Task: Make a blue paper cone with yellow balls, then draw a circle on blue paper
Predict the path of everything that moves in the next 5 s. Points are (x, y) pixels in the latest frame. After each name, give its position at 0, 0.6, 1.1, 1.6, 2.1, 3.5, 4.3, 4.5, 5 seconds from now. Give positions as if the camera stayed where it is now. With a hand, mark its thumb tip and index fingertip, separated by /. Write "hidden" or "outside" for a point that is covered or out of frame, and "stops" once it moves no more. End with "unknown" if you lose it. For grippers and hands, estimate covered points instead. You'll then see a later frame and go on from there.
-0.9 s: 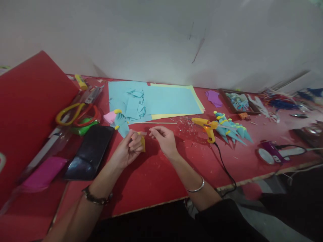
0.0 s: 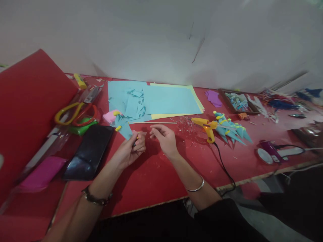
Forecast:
blue paper cone with yellow balls: (123, 126) (128, 128) (131, 129) (131, 129) (133, 129) (142, 134) (135, 131) (126, 128) (125, 128)
left hand: (139, 130)/(139, 139) (143, 132)/(139, 146) (148, 134)/(140, 148) (148, 134)/(141, 148) (150, 136)/(143, 149) (158, 145)/(151, 154) (152, 138)/(148, 147) (143, 131)/(144, 139) (143, 129)/(144, 139)
right hand: (153, 128)/(151, 127) (156, 127)/(151, 127) (153, 128)/(151, 130) (152, 129)/(153, 130) (151, 131)/(150, 130) (146, 134)/(144, 135) (150, 132)/(146, 132) (144, 137)/(142, 136) (148, 134)/(146, 135)

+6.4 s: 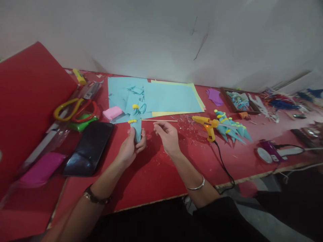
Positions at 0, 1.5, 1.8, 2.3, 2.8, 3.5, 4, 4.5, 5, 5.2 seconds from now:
blue paper cone with yellow balls: (136, 122) (145, 127) (147, 127) (148, 128) (147, 128) (145, 128) (126, 121) (121, 119) (133, 123) (138, 127)
yellow clay packet: (133, 137) (133, 137) (133, 137) (133, 137) (133, 137) (133, 137) (133, 137) (139, 142) (141, 146) (140, 150)
left hand: (134, 124)/(144, 138) (142, 129)/(147, 142) (144, 129)/(148, 143) (146, 129)/(148, 145) (145, 129)/(147, 146) (142, 128)/(140, 149) (123, 122)/(128, 143) (115, 120)/(125, 137) (128, 123)/(134, 143) (131, 126)/(136, 145)
right hand: (155, 125)/(154, 124) (152, 129)/(150, 128) (152, 129)/(150, 127) (151, 129)/(149, 128) (153, 128)/(151, 129) (155, 126)/(154, 122) (152, 128)/(150, 128) (149, 136)/(143, 129) (144, 133)/(140, 137) (148, 137)/(146, 141)

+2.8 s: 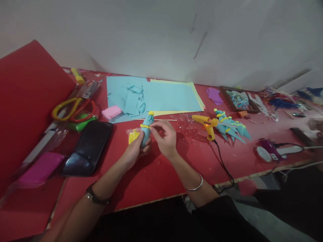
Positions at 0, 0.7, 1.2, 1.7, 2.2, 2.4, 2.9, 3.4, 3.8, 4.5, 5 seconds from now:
blue paper cone with yellow balls: (146, 128) (144, 128) (125, 120) (120, 118) (132, 122) (137, 126) (137, 128) (137, 129) (139, 129) (136, 125) (137, 124)
yellow clay packet: (133, 136) (133, 136) (133, 136) (138, 141) (140, 146) (139, 149) (139, 152) (135, 155) (137, 154) (143, 143) (145, 142)
left hand: (144, 128)/(146, 145) (141, 128)/(139, 149) (121, 121)/(127, 143) (114, 119)/(124, 137) (127, 123)/(133, 142) (130, 126)/(135, 145) (131, 125)/(135, 146) (131, 127)/(136, 146) (132, 126)/(135, 147) (130, 125)/(135, 143) (131, 125)/(138, 141)
right hand: (152, 127)/(150, 128) (154, 125)/(153, 122) (151, 128)/(149, 128) (148, 135)/(142, 128) (144, 133)/(139, 136) (147, 136)/(145, 141) (144, 143)/(144, 141) (142, 147)/(137, 146) (141, 143)/(139, 146) (148, 130)/(149, 131) (155, 125)/(157, 125)

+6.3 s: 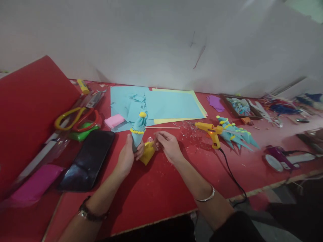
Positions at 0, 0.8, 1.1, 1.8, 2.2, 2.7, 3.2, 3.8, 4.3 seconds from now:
blue paper cone with yellow balls: (138, 130) (139, 130) (140, 131) (145, 134) (158, 135) (169, 138) (160, 142) (151, 137) (134, 129)
yellow clay packet: (147, 152) (147, 155) (147, 158) (151, 162) (152, 168) (149, 149) (148, 149) (152, 163) (145, 154)
left hand: (132, 134)/(139, 151) (136, 136)/(139, 147) (137, 136)/(140, 149) (154, 148)/(144, 156) (169, 146)/(154, 157) (170, 153)/(155, 161) (169, 151)/(159, 153) (164, 143)/(154, 148) (149, 133)/(141, 141)
right hand: (157, 135)/(155, 136) (158, 136)/(157, 132) (157, 137)/(157, 134) (161, 136)/(158, 133) (174, 129)/(172, 128) (181, 131)/(172, 129) (169, 135)/(161, 133) (165, 135)/(162, 132) (166, 135)/(156, 127)

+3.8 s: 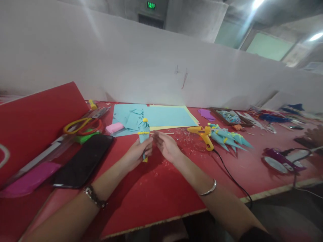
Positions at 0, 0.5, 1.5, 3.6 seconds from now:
blue paper cone with yellow balls: (144, 133) (130, 127) (139, 133) hidden
yellow clay packet: (145, 158) (140, 151) (146, 154) (141, 152)
left hand: (156, 137)/(147, 144) (143, 132)/(136, 138) (152, 138)/(144, 147) unknown
right hand: (158, 134)/(156, 131) (161, 139)/(151, 132) (149, 129)/(144, 128) (146, 143)/(144, 140)

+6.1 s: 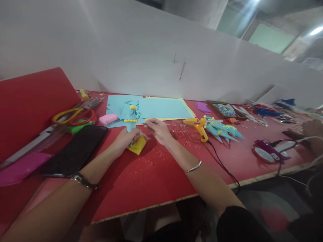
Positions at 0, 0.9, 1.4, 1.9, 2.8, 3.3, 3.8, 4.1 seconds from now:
blue paper cone with yellow balls: (131, 121) (134, 119) (139, 119) (139, 119) (139, 119) (139, 122) (142, 126) (143, 114)
left hand: (141, 130)/(134, 137) (144, 127)/(136, 136) (144, 125)/(137, 140) (143, 124)/(137, 139) (145, 127)/(136, 140) (146, 132)/(143, 130) (145, 134)/(145, 133) (145, 136)/(147, 136)
right hand: (145, 121)/(148, 121) (146, 120)/(147, 119) (144, 121)/(143, 121) (146, 119)/(141, 119) (149, 117)/(147, 118) (130, 136)/(131, 126) (135, 131)/(135, 131) (137, 124)/(141, 130)

